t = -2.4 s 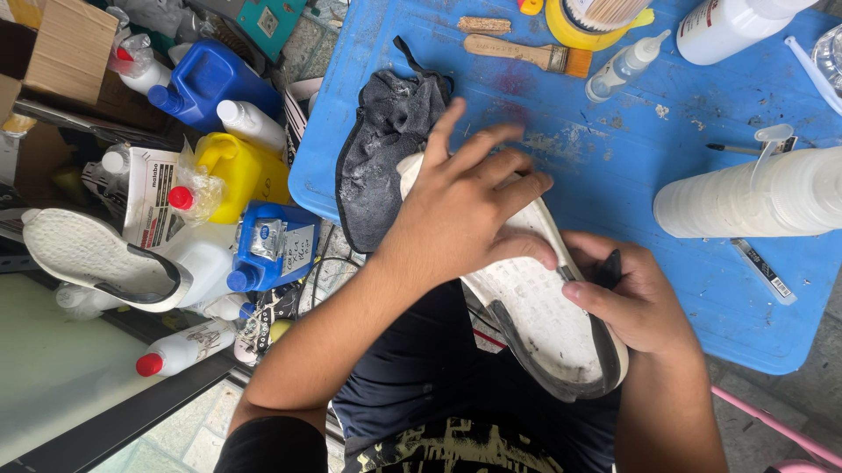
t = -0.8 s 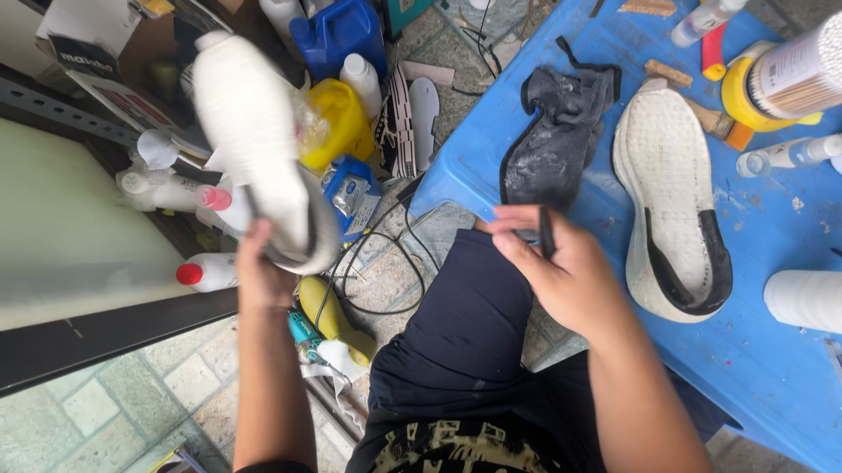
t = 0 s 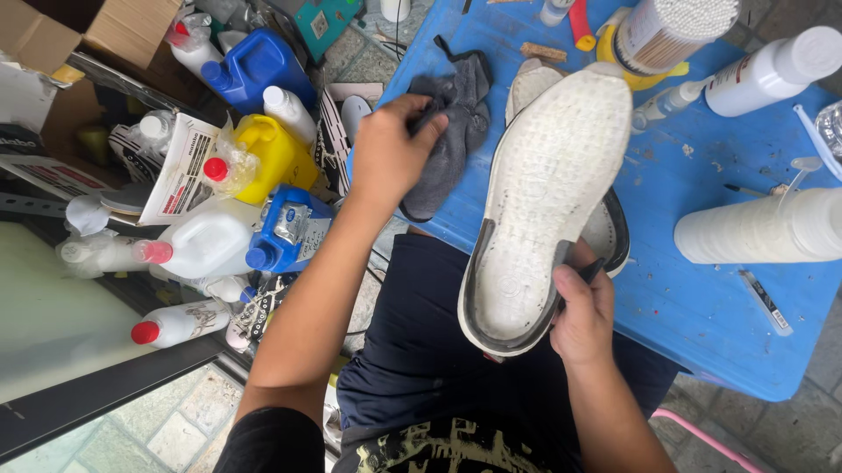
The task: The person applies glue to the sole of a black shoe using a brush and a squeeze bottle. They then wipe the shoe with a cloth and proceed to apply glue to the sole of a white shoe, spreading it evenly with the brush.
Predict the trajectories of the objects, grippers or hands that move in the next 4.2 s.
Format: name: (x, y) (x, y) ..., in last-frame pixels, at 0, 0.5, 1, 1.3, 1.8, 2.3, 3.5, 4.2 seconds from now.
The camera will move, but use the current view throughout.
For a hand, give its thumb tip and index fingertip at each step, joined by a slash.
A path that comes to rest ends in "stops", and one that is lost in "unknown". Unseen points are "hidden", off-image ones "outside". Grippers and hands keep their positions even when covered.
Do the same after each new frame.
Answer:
white shoe sole with black heel trim: (542, 210) (491, 272) (499, 252) (489, 250) (514, 218) (529, 183) (469, 249) (462, 239)
dark gray cloth: (447, 131) (549, 155) (525, 193) (460, 122) (473, 179) (466, 265) (313, 109) (228, 233)
black glue brush: (588, 273) (554, 277) (559, 270) (546, 291) (560, 289) (556, 277) (537, 283) hidden
left hand: (444, 115)/(420, 89) (502, 202)/(531, 140) (511, 231)/(513, 197) (484, 165)/(456, 147) (476, 218)/(466, 178) (441, 302)/(457, 284) (347, 111)/(320, 113) (299, 202)/(285, 193)
right hand: (564, 273)/(554, 232) (521, 287)/(513, 231) (525, 281)/(516, 264) (504, 303)/(510, 239) (515, 286)/(540, 221) (509, 259)/(551, 204) (517, 296)/(493, 244) (509, 285)/(482, 241)

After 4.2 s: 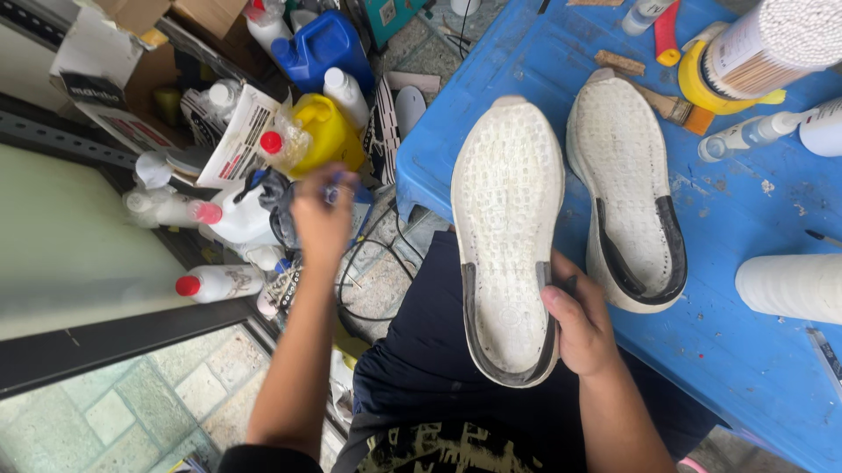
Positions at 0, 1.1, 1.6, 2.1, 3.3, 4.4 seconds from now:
white shoe sole with black heel trim: (626, 189) (654, 193) (664, 233) (620, 267) (632, 286) (642, 299)
white shoe sole with black heel trim: (508, 242) (482, 138) (511, 134) (495, 143) stops
dark gray cloth: (283, 204) (340, 202) stops
black glue brush: hidden (747, 279) (724, 342) (764, 390) (799, 370) (736, 306)
large tape-wrapped squeeze bottle: (792, 288) (792, 288) (792, 288) (792, 288) outside (828, 290)
left hand: (351, 183)/(339, 173) (498, 59)/(495, 45) (539, 118)/(538, 77) (639, 235)/(607, 169) (599, 194)/(645, 202) (648, 239)/(646, 226)
right hand: (552, 294)/(529, 246) (701, 260)/(714, 241) (682, 324)/(709, 299) (720, 355)/(711, 338) outside outside

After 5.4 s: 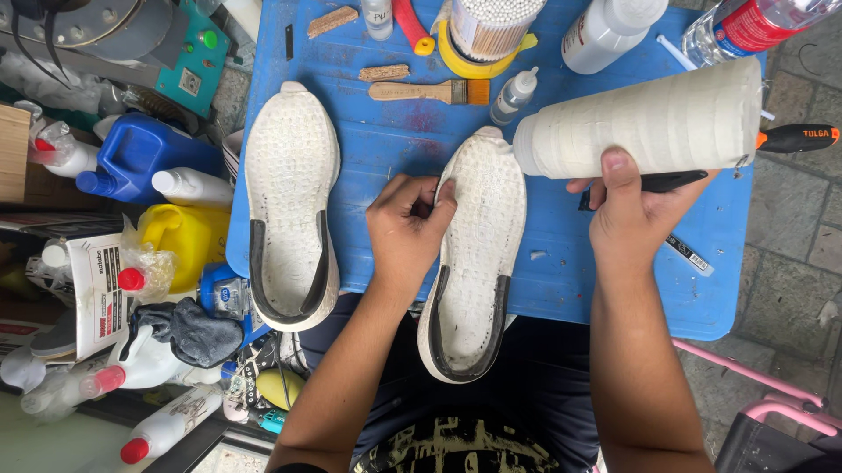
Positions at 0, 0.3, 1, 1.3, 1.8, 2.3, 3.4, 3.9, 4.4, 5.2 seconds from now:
white shoe sole with black heel trim: (474, 252) (476, 252) (473, 253) (472, 253) (470, 255) (469, 252) (470, 241) (467, 243) (463, 246) (473, 271)
black glue brush: (658, 184) (654, 180) (657, 213) (653, 235) (653, 274) (650, 298) (608, 267) (618, 222) (587, 215) (608, 225)
large tape-wrapped squeeze bottle: (638, 126) (638, 123) (644, 155) (640, 180) (633, 221) (622, 248) (636, 203) (660, 128) (631, 126) (622, 134)
left hand: (450, 187)/(443, 190) (449, 188)/(445, 188) (446, 187)/(441, 193) (447, 187)/(439, 194) (444, 186)/(436, 195) (443, 185)/(433, 194) (440, 177)/(436, 182) (430, 184)/(428, 170) (436, 183)/(425, 175) (452, 204)/(440, 192)
right hand: (615, 153)/(678, 130) (614, 147)/(684, 124) (620, 178)/(687, 154) (615, 202)/(678, 179) (609, 240)/(660, 216) (596, 265)/(648, 220) (698, 210)/(637, 199) (675, 149)/(616, 124) (632, 145)/(577, 132) (667, 223)/(606, 205)

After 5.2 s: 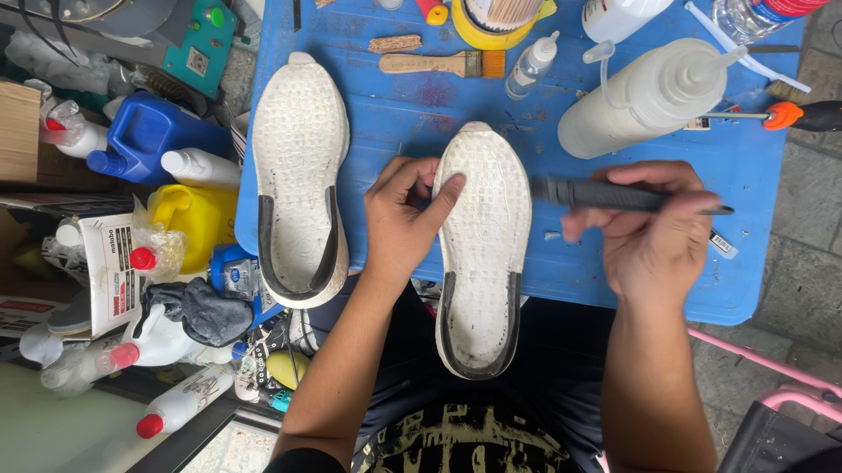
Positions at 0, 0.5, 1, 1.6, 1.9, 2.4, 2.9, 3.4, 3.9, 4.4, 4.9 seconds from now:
white shoe sole with black heel trim: (482, 250) (483, 250) (484, 251) (482, 249) (481, 251) (479, 249) (476, 242) (467, 224) (462, 216) (460, 212) (460, 209)
black glue brush: (625, 198) (570, 140) (563, 139) (587, 159) (594, 171) (591, 190) (594, 195) (568, 202) (581, 206) (581, 212) (573, 232)
left hand: (460, 180)/(447, 167) (461, 183)/(447, 169) (462, 185)/(447, 164) (460, 183)/(446, 167) (460, 181)/(445, 169) (454, 178)/(439, 172) (444, 171)/(435, 168) (424, 159)/(416, 159) (417, 155)/(407, 154) (416, 150)/(404, 149) (414, 148)/(402, 147)
right hand: (690, 196)/(623, 178) (549, 142)/(565, 139) (542, 140)/(562, 138) (559, 162)/(577, 160) (566, 171)/(578, 170) (567, 188)/(580, 188) (568, 192)/(583, 199) (550, 201)/(566, 207) (553, 202)/(571, 211) (550, 208)/(564, 220) (540, 226)/(555, 231)

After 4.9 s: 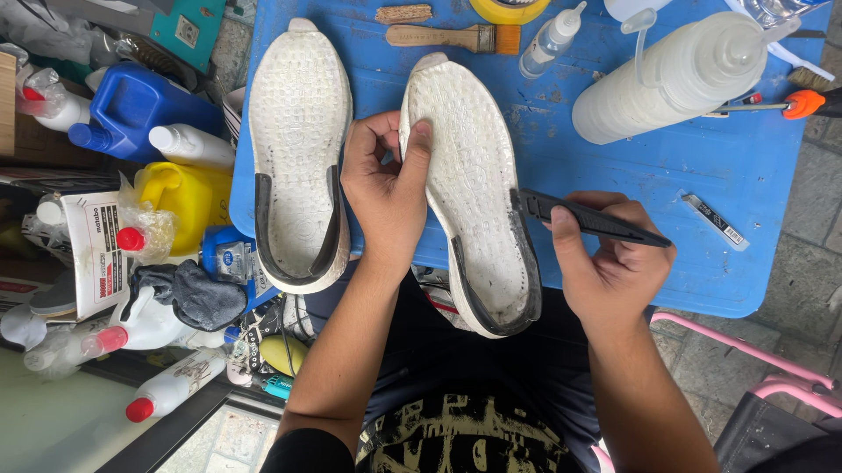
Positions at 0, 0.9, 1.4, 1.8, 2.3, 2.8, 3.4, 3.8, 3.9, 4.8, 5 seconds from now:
white shoe sole with black heel trim: (471, 194) (470, 188) (470, 171) (462, 137) (479, 168) (425, 181) (362, 98) (369, 97) (367, 96) (409, 107) (408, 106)
black glue brush: (589, 219) (586, 240) (664, 250) (640, 257) (642, 254) (624, 234) (608, 207) (597, 161) (617, 162) (682, 194) (679, 194)
large tape-wrapped squeeze bottle: (668, 79) (668, 79) (668, 79) (668, 79) (668, 79) (668, 79) (668, 79) (662, 66) (667, 76) (681, 120) (673, 119)
left hand: (425, 128)/(413, 127) (420, 122)/(410, 122) (412, 107)/(406, 103) (379, 110)/(378, 94) (382, 144)/(382, 117) (459, 251)/(454, 200) (367, 152)/(385, 92) (378, 155)/(392, 106) (382, 156)/(392, 107) (411, 155)/(418, 103) (414, 161)/(419, 104)
right hand: (555, 213)/(571, 219) (563, 237)/(579, 243) (653, 250)/(681, 230) (652, 229)/(626, 243) (590, 277)/(623, 265) (615, 237)/(613, 232) (725, 136)/(609, 128) (710, 93)/(649, 69) (739, 98)/(675, 71) (600, 168)/(672, 82) (586, 166)/(657, 88)

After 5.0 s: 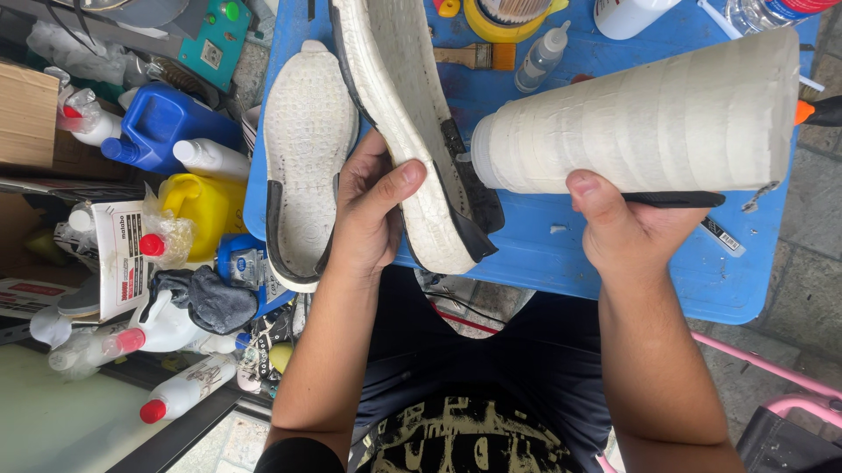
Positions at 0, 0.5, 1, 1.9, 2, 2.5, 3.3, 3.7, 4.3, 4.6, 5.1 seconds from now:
white shoe sole with black heel trim: (410, 118) (383, 111) (353, 111) (378, 219) (369, 206) (347, 153) (426, 141) (434, 143) (440, 141) (435, 141) (410, 134)
black glue brush: (664, 200) (665, 214) (666, 219) (695, 183) (689, 180) (644, 195) (614, 202) (600, 208) (564, 213) (551, 203) (541, 219)
large tape-wrapped squeeze bottle: (638, 126) (635, 142) (631, 151) (690, 118) (687, 117) (668, 127) (676, 118) (665, 114) stops
left hand: (415, 169)/(422, 117) (397, 172)/(399, 117) (394, 197)/(387, 147) (419, 192)/(368, 100) (424, 194)/(373, 103) (409, 225)/(399, 195) (406, 179)/(435, 152) (421, 180)/(441, 150) (436, 185)/(443, 147) (433, 187)/(439, 146) (419, 193)/(419, 148)
right hand: (576, 173)/(641, 101) (578, 190)/(642, 118) (577, 198)/(637, 134) (668, 141)/(666, 134) (682, 137)/(664, 134) (741, 132)/(664, 122) (680, 135)/(622, 108) (690, 148)/(601, 133) (564, 210)/(562, 198) (525, 200)/(535, 186) (516, 214)/(529, 201)

